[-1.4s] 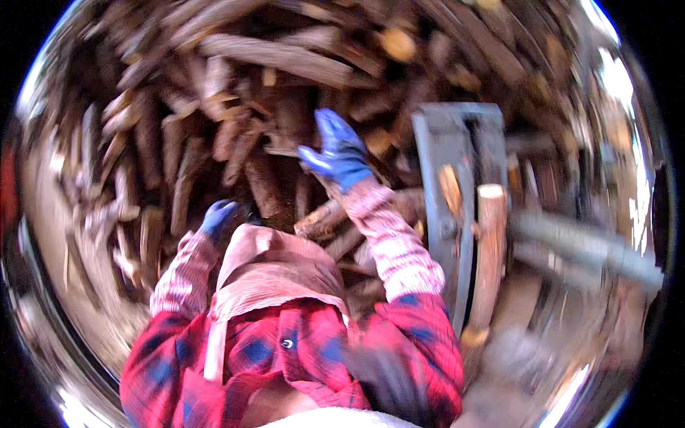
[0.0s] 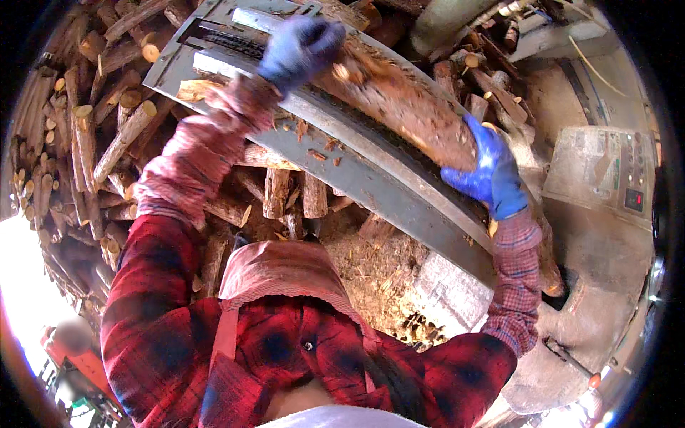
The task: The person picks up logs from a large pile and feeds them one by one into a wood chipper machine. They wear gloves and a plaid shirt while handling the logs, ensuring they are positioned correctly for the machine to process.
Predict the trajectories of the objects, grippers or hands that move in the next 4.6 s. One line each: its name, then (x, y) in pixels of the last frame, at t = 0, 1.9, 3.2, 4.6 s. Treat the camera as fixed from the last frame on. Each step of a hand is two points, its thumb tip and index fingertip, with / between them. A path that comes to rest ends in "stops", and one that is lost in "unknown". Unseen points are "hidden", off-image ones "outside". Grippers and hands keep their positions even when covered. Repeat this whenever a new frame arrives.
knotty reddish log: (394, 105) (292, 246) hidden hidden
thick brown log: hidden (162, 134) (173, 74) hidden
reddish-brown log: hidden hidden (132, 107) (269, 13)
left hand: (346, 35)/(340, 43) (152, 125)/(164, 106) (167, 120)/(165, 100) (223, 176)/(191, 148)
right hand: (447, 171)/(468, 119) (168, 149)/(175, 108) (188, 87)/(176, 67) (291, 33)/outside

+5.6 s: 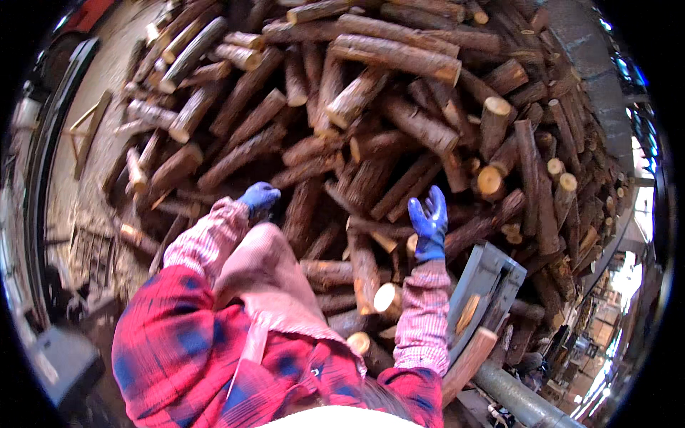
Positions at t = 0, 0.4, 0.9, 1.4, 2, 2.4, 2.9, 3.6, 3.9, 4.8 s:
thick log with a stripped bark patch: (394, 58) (395, 54) (383, 46) (312, 132) (393, 343) outside (483, 383) hidden hidden hidden
rough log with orange scuffs: (356, 96) (356, 96) (356, 96) (356, 96) (356, 96) (356, 96) (356, 96) (353, 80) (327, 99) (506, 355)
left hand: (279, 193)/(274, 201) (240, 174)/(240, 177) (345, 83)/(352, 92) (300, 124)/(314, 136) (383, 340)/(389, 312) (448, 414)/(477, 382) (298, 273)/(288, 242) (206, 225)/(203, 229) (278, 130)/(282, 134) (494, 331)/(498, 314)
right hand: (413, 202)/(435, 189) (451, 87)/(470, 80) (427, 80)/(451, 79) (335, 139)/(330, 138) (405, 326)/(418, 296) (494, 380)/(509, 361) (469, 341)/(496, 338) (343, 92)/(355, 93) (333, 120)/(324, 121) (484, 363)/(524, 353)

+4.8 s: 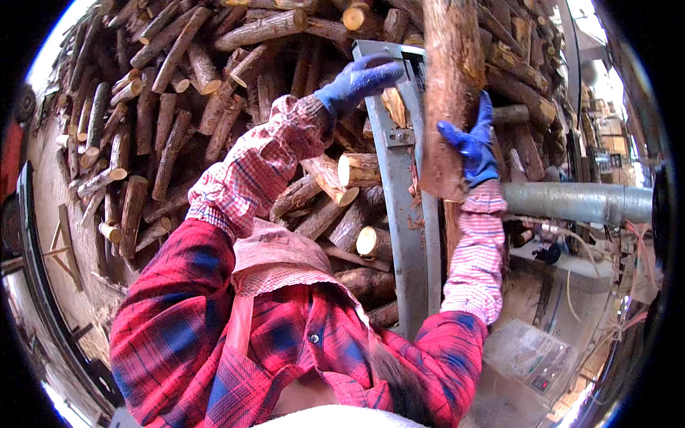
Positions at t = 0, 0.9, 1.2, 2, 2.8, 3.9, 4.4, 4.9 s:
rough log with orange scuffs: (452, 94) (450, 358) stops
straight reddish bark log: (168, 43) (168, 43) (187, 63) (195, 123) (439, 69) (448, 202) stops
long slightly curved rough log: (260, 30) (260, 30) (260, 30) (260, 30) (260, 30) (248, 31) (199, 51) (215, 106)
left hand: (394, 72)/(398, 67) (204, 146)/(208, 151) (170, 194)/(170, 197) (210, 121)/(223, 129) (360, 125)/(353, 106) (193, 103)/(194, 107) (192, 40)/(208, 46) (197, 120)/(209, 122)
right hand: (441, 125)/(483, 91) (218, 102)/(230, 81) (203, 77)/(223, 62) (221, 141)/(222, 151) (435, 96)/(468, 72) (300, 13)/(301, 20) (190, 69)/(203, 74) (222, 96)/(213, 102)

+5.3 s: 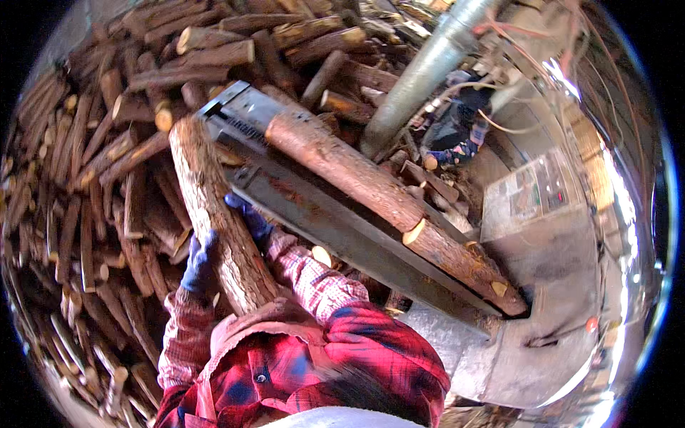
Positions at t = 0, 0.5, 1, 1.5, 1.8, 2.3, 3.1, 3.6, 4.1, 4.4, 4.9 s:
long slightly curved rough log: (219, 214) (225, 223) (212, 147) (229, 128) (263, 138) (260, 135) (382, 229) stops
thick flaky-barked log: hidden hidden hidden hidden (162, 345) (162, 345) (162, 345) (162, 345) (175, 326) (172, 342) (165, 365)
left hand: (204, 238)/(212, 225) (195, 210)/(216, 200) (192, 132)/(198, 119) (176, 340)/(172, 344) (248, 385)/(246, 382) (208, 383)/(217, 389) (185, 387)/(193, 388) (184, 376)/(189, 373) (176, 348)/(177, 341) (175, 355)/(176, 346) (172, 363)/(175, 350)
right hand: (232, 197)/(214, 207) (233, 234)/(245, 223) (230, 154)/(237, 123) (250, 134)/(250, 104) (278, 129)/(279, 102) (291, 143)/(297, 118) (174, 332)/(180, 318) (171, 314)/(174, 310) (171, 289)/(178, 292) (174, 311)/(177, 310) (178, 356)/(187, 354)

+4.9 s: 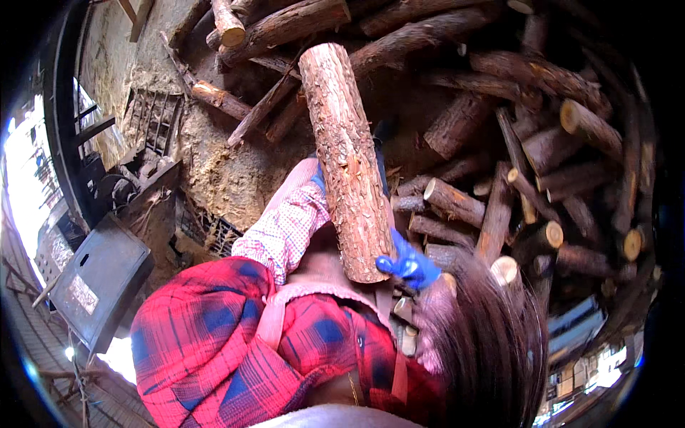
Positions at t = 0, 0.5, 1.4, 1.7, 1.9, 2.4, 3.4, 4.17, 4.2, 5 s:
thick flaky-barked log: (345, 163) (423, 235) (515, 377) (504, 376) (497, 398) (495, 394) hidden hidden hidden hidden
thick rough log with a yellow scar: outside outside outside outside outside outside outside (395, 4) (380, 18) (520, 381)
left hand: (337, 136)/(362, 140) (414, 140)/(434, 160) (491, 276)/(486, 273) (338, 198)/(336, 194) (330, 203)/(337, 187) (288, 166)/(284, 176) (335, 185)/(341, 192) (310, 36)/(331, 45) (316, 29)/(343, 40) (496, 372)/(540, 322)
right hand: (381, 259)/(374, 227) (391, 306)/(443, 274) (491, 371)/(513, 379) (480, 380)/(500, 386) (502, 368)/(519, 372) (437, 247)/(441, 238) outside (408, 44)/(380, 43) (404, 56)/(376, 55) (508, 333)/(528, 313)

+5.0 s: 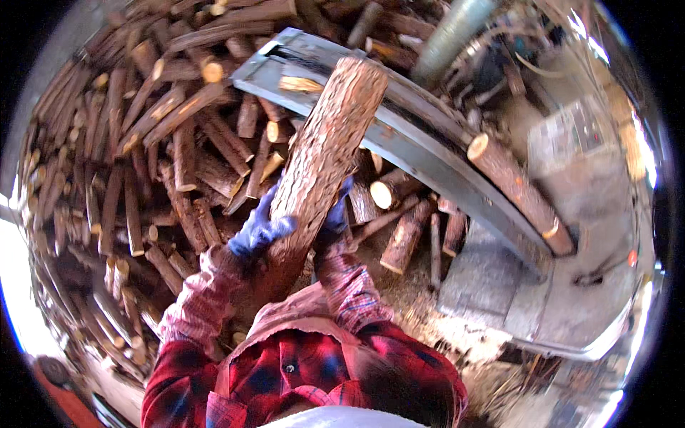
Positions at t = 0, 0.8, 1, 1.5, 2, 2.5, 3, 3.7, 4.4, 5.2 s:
thick rough log with a yellow scar: (319, 173) (481, 140) (435, 136) (435, 136) (435, 136) (435, 136) (435, 136) hidden hidden hidden
reddish log with a pale cut end: (214, 139) (214, 139) (214, 139) (214, 139) (174, 152) (191, 166) (245, 227) (416, 109) (443, 126) (443, 126)
left hand: (291, 228)/(281, 184) (421, 131)/(438, 111) (402, 200)/(405, 181) (204, 284)/(205, 296) (184, 179)/(183, 180) (184, 172)/(200, 167) (240, 217)/(258, 222) (338, 183)/(314, 168) (284, 295)/(286, 300) (222, 284)/(229, 288)
right hand: (331, 185)/(315, 172) (369, 218)/(372, 209) (351, 235)/(352, 238) (244, 209)/(247, 203) (180, 166)/(192, 155) (196, 188)/(212, 178) (252, 236)/(256, 231) (436, 130)/(438, 90) (371, 225)/(362, 208) (256, 229)/(258, 224)

